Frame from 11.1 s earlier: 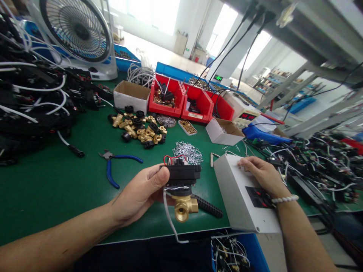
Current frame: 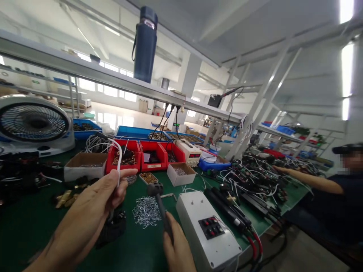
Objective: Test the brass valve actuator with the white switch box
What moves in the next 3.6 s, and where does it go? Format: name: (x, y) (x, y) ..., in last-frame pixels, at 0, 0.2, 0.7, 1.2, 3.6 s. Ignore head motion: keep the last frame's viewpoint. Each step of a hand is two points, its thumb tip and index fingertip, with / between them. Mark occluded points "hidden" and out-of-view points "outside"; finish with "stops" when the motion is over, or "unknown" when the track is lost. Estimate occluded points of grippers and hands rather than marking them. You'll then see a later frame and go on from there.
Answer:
black actuator with brass valve and white cable: (112, 227) (114, 232) (120, 256) (130, 243) hidden
black-handled hammer: (162, 208) (169, 188) (171, 202) stops
left hand: (120, 167)/(131, 169) (119, 167)/(131, 168) (135, 190)/(143, 183) (186, 248)/(186, 263) unknown
right hand: (170, 230)/(167, 210) (171, 203)/(170, 191) (166, 236)/(162, 219) outside outside

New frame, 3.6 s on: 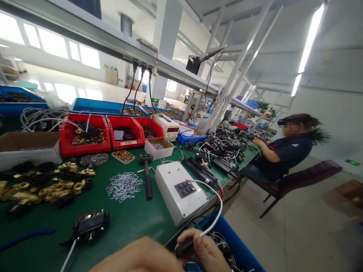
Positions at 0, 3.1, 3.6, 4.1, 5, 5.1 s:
black actuator with brass valve and white cable: hidden hidden (88, 240) (101, 236) (123, 229) (124, 231)
white test lead with black connector: (214, 219) (188, 229) stops
right hand: (195, 235)/(178, 244) (165, 165)/(167, 173) (165, 162)/(167, 170) (168, 161)/(170, 166) (112, 257)/(126, 205) (112, 261)/(126, 207)

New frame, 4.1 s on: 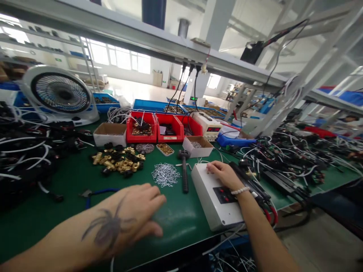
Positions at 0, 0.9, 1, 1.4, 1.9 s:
black actuator with brass valve and white cable: (148, 210) (165, 212) (166, 214) (172, 213) (171, 215)
right hand: (209, 162)/(209, 168) (162, 230)/(171, 192) (163, 234)/(172, 194) (162, 229)/(176, 194) (160, 236)/(178, 197)

